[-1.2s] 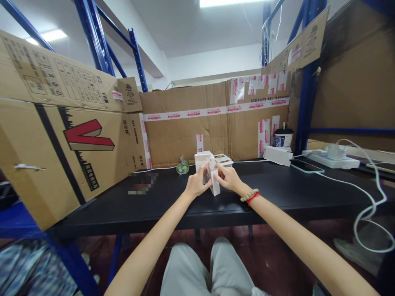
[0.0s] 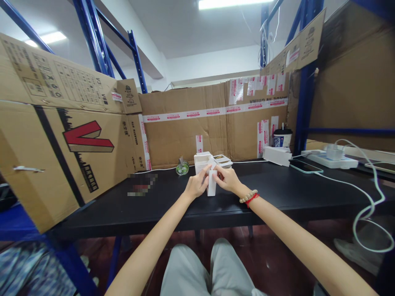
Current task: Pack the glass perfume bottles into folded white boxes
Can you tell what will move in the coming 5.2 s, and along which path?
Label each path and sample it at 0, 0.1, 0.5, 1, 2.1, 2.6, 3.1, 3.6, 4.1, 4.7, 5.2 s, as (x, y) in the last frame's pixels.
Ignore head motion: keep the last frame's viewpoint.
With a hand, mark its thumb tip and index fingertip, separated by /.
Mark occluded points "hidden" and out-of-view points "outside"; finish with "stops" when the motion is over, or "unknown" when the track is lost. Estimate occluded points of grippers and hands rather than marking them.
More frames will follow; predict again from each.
white box with green picture: (212, 182) (212, 182) (210, 180) (211, 181) (220, 169) (225, 164) (226, 165) (225, 163) (224, 163) (219, 164) (210, 174)
left hand: (207, 177)/(210, 164) (208, 177)/(209, 163) (205, 175)/(207, 162) (206, 177)/(209, 164) (205, 172)/(196, 159) (209, 180)/(210, 164) (208, 176)/(206, 164) (210, 177)/(208, 168) (212, 180)/(211, 171) (213, 180)/(213, 171) (204, 171)/(205, 160)
right hand: (213, 175)/(213, 176) (213, 176)/(211, 175) (211, 176)/(211, 163) (210, 178)/(211, 162) (228, 155)/(216, 162) (234, 152)/(222, 158) (233, 152)/(219, 158) (235, 150)/(222, 155) (228, 154)/(225, 157) (218, 164)/(222, 154) (212, 174)/(213, 159)

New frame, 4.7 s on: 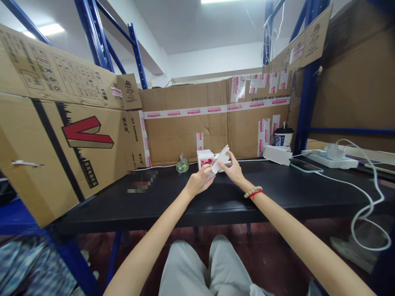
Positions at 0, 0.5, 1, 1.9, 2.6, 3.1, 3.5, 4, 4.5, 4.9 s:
white box with green picture: (219, 162) (210, 171) (211, 172) (213, 173) (217, 169) (218, 166) (209, 175) (208, 175) (209, 175) (222, 159)
left hand: (213, 177)/(213, 169) (204, 169)/(206, 158) (203, 168)/(205, 160) (199, 168)/(196, 157) (187, 175)/(182, 171) (187, 176)/(182, 174) (185, 175)/(177, 170) (183, 172)/(176, 164) (184, 174)/(186, 170) (186, 175)/(186, 169)
right hand: (218, 162)/(222, 152) (213, 172)/(213, 157) (214, 167)/(214, 159) (211, 172)/(221, 151) (216, 173)/(213, 178) (216, 170)/(216, 177) (211, 181)/(208, 182) (211, 181)/(208, 181) (211, 175)/(210, 180) (227, 154)/(220, 161)

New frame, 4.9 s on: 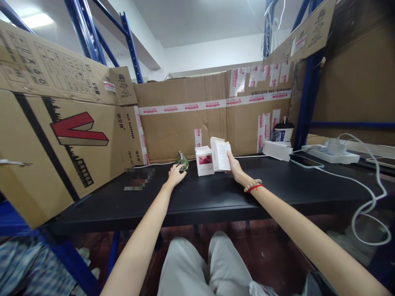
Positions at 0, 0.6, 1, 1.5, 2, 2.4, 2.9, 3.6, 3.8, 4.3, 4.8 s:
white box with green picture: (221, 155) (217, 159) (216, 162) (217, 163) (221, 163) (218, 162) (215, 163) (212, 166) (211, 166) stops
round glass perfume bottle: (182, 163) (181, 164) (181, 163) (180, 163) (185, 168) (203, 174) (215, 175) (207, 167) (206, 167) (205, 167) (204, 164)
left hand: (184, 172)/(185, 166) (180, 166)/(180, 168) (183, 170)/(184, 168) (183, 166)/(175, 160) (188, 167)/(185, 166) (209, 176)/(204, 172) (217, 182)/(213, 174) (209, 174)/(202, 163) (208, 173)/(201, 163) (212, 174)/(205, 162) (206, 167)/(204, 155)
right hand: (226, 151)/(219, 157) (221, 153)/(218, 160) (220, 156)/(218, 162) (220, 163)/(221, 159) (225, 163)/(224, 160) (222, 163)/(221, 157) (221, 167)/(216, 158) (217, 172)/(215, 165) (217, 172)/(213, 164) (214, 175)/(209, 166) (209, 174)/(206, 163)

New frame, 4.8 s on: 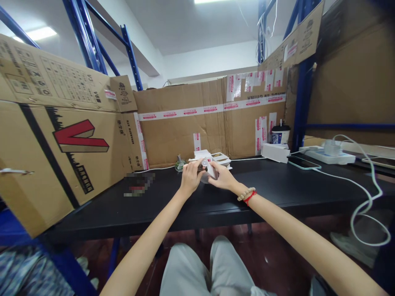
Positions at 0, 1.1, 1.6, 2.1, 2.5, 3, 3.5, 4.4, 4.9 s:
left hand: (205, 171)/(203, 159) (203, 170)/(206, 165) (202, 168)/(203, 159) (202, 168)/(203, 163) (202, 168)/(202, 162) (203, 169)/(205, 164) (206, 171)/(209, 164) stops
right hand: (208, 178)/(205, 167) (218, 168)/(217, 153) (217, 165)/(214, 158) (217, 164)/(214, 162) (216, 166)/(215, 159) (214, 167)/(212, 158) (213, 166)/(213, 154) (215, 162)/(212, 163) (216, 164)/(214, 164)

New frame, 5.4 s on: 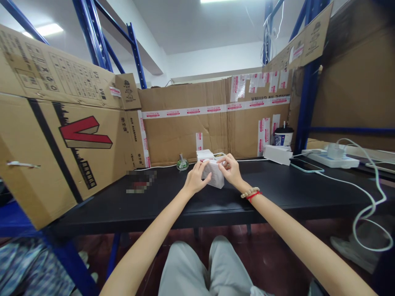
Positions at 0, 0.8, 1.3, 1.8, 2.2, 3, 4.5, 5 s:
white box with green picture: (214, 174) (207, 171) (206, 170) (209, 170) stops
white box with yellow picture: hidden (223, 157) (223, 157) (223, 157) (222, 157) (212, 154) (183, 156) (194, 160)
white cardboard insert: (278, 155) (278, 155) (278, 155) (278, 155) (278, 155) (278, 155) (274, 154) (262, 156)
left hand: (210, 173)/(210, 161) (211, 177)/(204, 169) (208, 177)/(197, 177) (205, 179)/(200, 185) (205, 182)/(202, 188) (200, 169)/(202, 170) (176, 163)/(179, 160) (187, 168)/(189, 161)
right hand: (219, 165)/(218, 165) (215, 172)/(212, 159) (217, 172)/(213, 160) (225, 171)/(224, 170) (225, 174)/(221, 170) (209, 177)/(205, 179) (274, 153)/(288, 144) (269, 156)/(268, 150)

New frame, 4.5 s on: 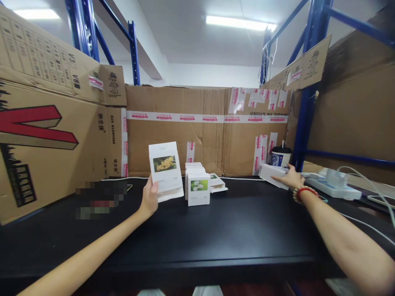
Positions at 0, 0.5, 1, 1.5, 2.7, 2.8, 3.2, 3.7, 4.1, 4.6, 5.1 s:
white box with yellow picture: (166, 170) (179, 179) (178, 179) (191, 184) (203, 188) (203, 186) (202, 184) (192, 163) (191, 160) stops
white cardboard insert: (273, 176) (261, 176) (236, 188) (237, 192) (241, 202) stops
white cardboard insert: hidden (262, 171) (247, 189) stops
left hand: (157, 180)/(162, 174) (169, 189)/(174, 178) (170, 188)/(176, 182) (182, 196)/(186, 190) (198, 217)/(199, 190) (198, 216)/(199, 190) (196, 203)/(198, 188) (193, 177)/(190, 165) (193, 181)/(190, 164) (187, 180)/(187, 164) (183, 178)/(186, 165)
right hand: (273, 174)/(287, 165) (267, 177)/(266, 169) (237, 170)/(241, 175) (238, 176)/(237, 178) (207, 169)/(205, 169) (207, 169)/(205, 169) (207, 168)/(205, 166) (199, 177)/(207, 159) (199, 178)/(206, 159) (193, 183)/(199, 163) (193, 181)/(194, 175)

